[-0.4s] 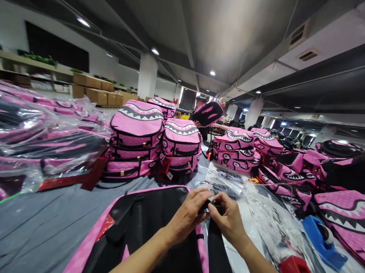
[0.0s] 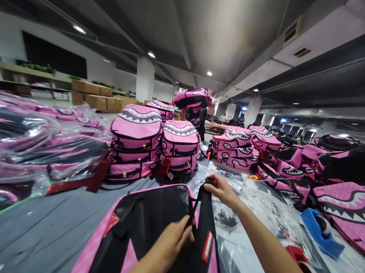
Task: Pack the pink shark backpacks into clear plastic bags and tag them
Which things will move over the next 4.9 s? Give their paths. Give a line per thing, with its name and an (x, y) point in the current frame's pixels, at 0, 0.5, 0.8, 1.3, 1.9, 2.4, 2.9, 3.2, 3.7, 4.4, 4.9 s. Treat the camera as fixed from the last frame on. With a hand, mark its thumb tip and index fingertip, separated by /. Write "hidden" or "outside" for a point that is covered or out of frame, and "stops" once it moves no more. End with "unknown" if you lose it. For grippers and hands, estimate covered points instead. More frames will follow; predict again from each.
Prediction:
pink shark backpack: (157, 239) (145, 245) (148, 235) (148, 233) (149, 272) (148, 255) (151, 245) (150, 249) (148, 253) (150, 259) (145, 249)
left hand: (190, 225)/(194, 229) (126, 245)/(131, 233) (136, 185)/(129, 194) (144, 192)/(147, 193) (148, 210)/(146, 211) (166, 222)/(163, 204) (164, 218)/(164, 203) (165, 219)/(165, 203) (155, 206)/(158, 199) (160, 262)/(166, 253) (147, 257)/(155, 236)
right hand: (203, 184)/(207, 182) (165, 202)/(169, 186) (161, 205)/(165, 191) (161, 206)/(163, 193) (161, 220)/(167, 204) (172, 197)/(166, 191) (174, 197)/(173, 188) (176, 191)/(176, 186) outside/(144, 253) outside outside

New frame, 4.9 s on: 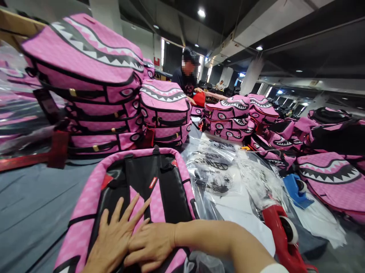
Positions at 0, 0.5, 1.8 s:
pink shark backpack: (137, 220) (138, 228) (139, 233)
clear plastic bag: (212, 173) (212, 173) (201, 176)
left hand: (139, 227)/(146, 208) (136, 232)/(152, 219) (177, 202)/(176, 197)
right hand: outside/(129, 268) (148, 212)/(147, 202) (179, 203)/(178, 208)

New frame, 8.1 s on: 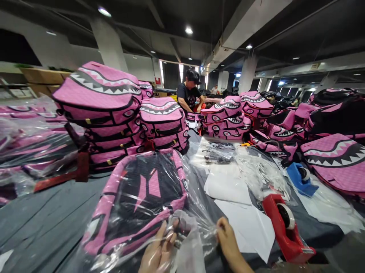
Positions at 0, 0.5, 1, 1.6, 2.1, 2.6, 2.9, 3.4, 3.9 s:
clear plastic bag: (149, 209) (151, 216) (150, 213) (151, 216) (149, 215) (148, 212) stops
red hang tag with barcode label: hidden (185, 263) (195, 262) (202, 264) (207, 269) (202, 268) (200, 267) (204, 270) outside
left hand: (172, 234)/(169, 229) (181, 248)/(179, 245) (187, 248)/(181, 244) (189, 249)/(187, 245) (192, 245)/(193, 238) unknown
right hand: (212, 234)/(214, 237) (195, 254)/(202, 228) (203, 231)/(206, 227) (203, 241)/(204, 242) (199, 231)/(202, 247) (199, 228)/(205, 235) (204, 219)/(210, 226) (210, 256)/(219, 270) outside

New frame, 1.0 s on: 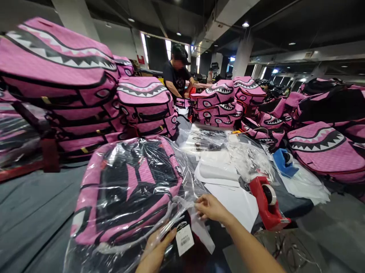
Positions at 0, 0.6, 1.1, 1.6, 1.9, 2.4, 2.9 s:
red hang tag with barcode label: (185, 238) (191, 239) (196, 242) (192, 242) (189, 242) (194, 243) (195, 257)
left hand: (176, 227)/(171, 224) (179, 227)/(177, 224) (182, 224)/(183, 218) unknown
right hand: (193, 211)/(195, 208) (193, 220)/(194, 221) (188, 211)/(192, 225) (189, 209)/(195, 215) (193, 201)/(199, 207) (200, 232)/(207, 242) (199, 263)/(200, 260)

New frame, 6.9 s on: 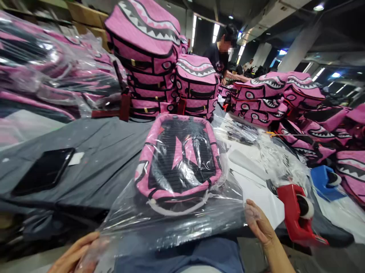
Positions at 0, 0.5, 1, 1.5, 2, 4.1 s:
clear plastic bag: (177, 186) (177, 178) (177, 177) (182, 177) (183, 173) (177, 164)
right hand: (249, 206)/(246, 201) (252, 198)/(247, 206) (243, 188)/(241, 189) (246, 188)/(242, 189) (246, 188)/(242, 188) (222, 228)/(225, 219)

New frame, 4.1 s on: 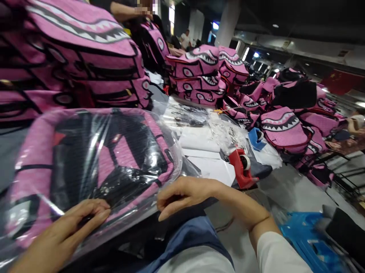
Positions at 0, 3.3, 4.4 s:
pink shark backpack: (94, 167) (110, 157) (107, 160)
left hand: (109, 213)/(107, 215) (64, 230)/(38, 247) (62, 227)/(47, 241)

